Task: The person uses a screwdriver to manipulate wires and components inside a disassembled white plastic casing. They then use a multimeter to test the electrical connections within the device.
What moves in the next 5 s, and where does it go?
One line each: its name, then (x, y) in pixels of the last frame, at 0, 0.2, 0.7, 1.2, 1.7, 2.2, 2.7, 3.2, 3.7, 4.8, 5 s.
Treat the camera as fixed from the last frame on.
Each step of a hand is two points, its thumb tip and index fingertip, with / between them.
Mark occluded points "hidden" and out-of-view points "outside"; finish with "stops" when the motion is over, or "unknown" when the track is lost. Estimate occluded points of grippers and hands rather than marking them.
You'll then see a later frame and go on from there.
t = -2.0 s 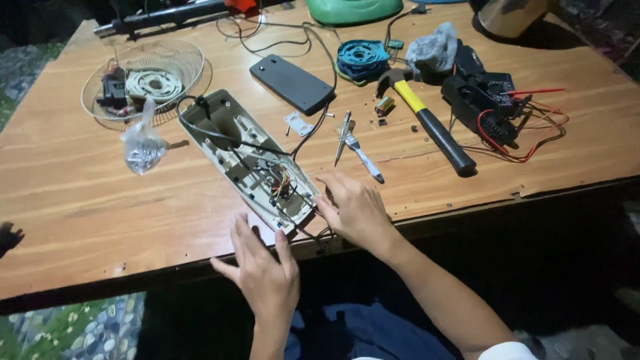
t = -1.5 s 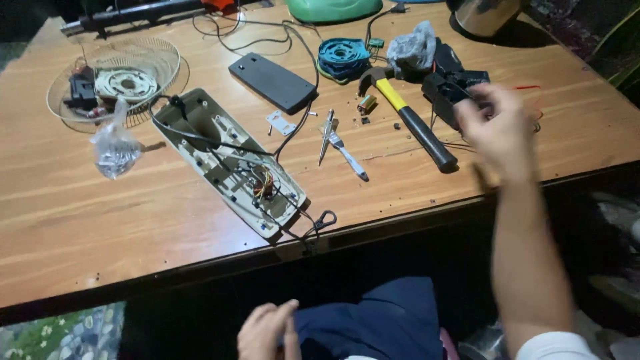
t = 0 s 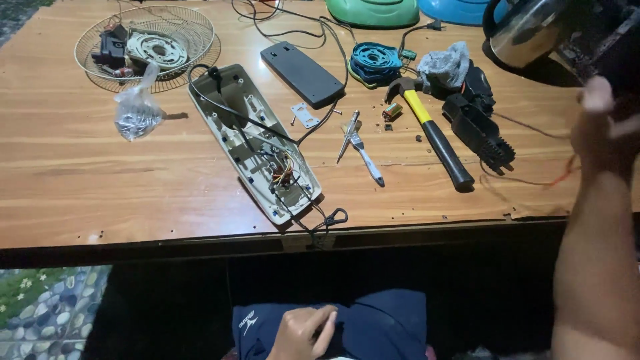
black digital multimeter: (606, 55) (622, 185) (311, 306) (252, 267) (195, 219) (202, 226) (218, 210) stops
red test probe with lead: hidden hidden hidden hidden hidden hidden hidden (200, 257) (216, 244) (228, 264) (287, 245)
left hand: (331, 315)/(334, 312) (335, 320)/(339, 297) (285, 276)/(334, 258) (243, 285)/(283, 269) (245, 298)/(257, 285) (237, 263)/(244, 265) (224, 236)/(239, 249) (232, 239)/(246, 243) (224, 248)/(238, 253) (207, 257)/(229, 263) (207, 261)/(229, 270)
right hand: (596, 88)/(599, 83) (586, 125)/(604, 110) (313, 345)/(321, 274) (252, 288)/(261, 232) (205, 222)/(195, 199) (213, 229)/(207, 199) (231, 239)/(223, 219) (239, 238)/(240, 225) (251, 238)/(255, 228) (263, 262)/(259, 249) (311, 236)/(328, 227)

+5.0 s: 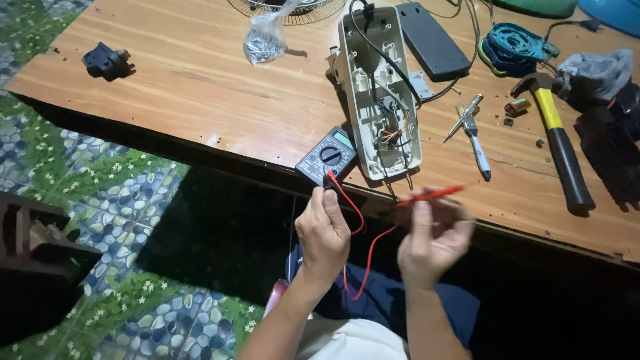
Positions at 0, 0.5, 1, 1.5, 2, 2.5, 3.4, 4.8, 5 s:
red test probe with lead: (432, 195) (517, 209) (429, 202) (437, 178) (424, 164) (417, 169) (416, 171) (414, 172) (410, 170)
black test probe with lead: hidden hidden (400, 228) (378, 173) (384, 147) (380, 146) stops
left hand: (328, 193)/(338, 209) (352, 219)/(366, 247) (394, 240)/(391, 242) (378, 188)/(372, 191) (381, 164)/(373, 171) (378, 159)/(369, 163) (368, 165)/(369, 161) (367, 165)/(368, 159) (365, 163)/(366, 157)
right hand: (421, 202)/(443, 198) (501, 223)/(514, 210) (421, 223)/(413, 207) (429, 177)/(439, 171) (425, 168)/(430, 158) (423, 172)/(425, 165) (418, 174)/(422, 166) (417, 176)/(420, 169) (414, 176)/(417, 171)

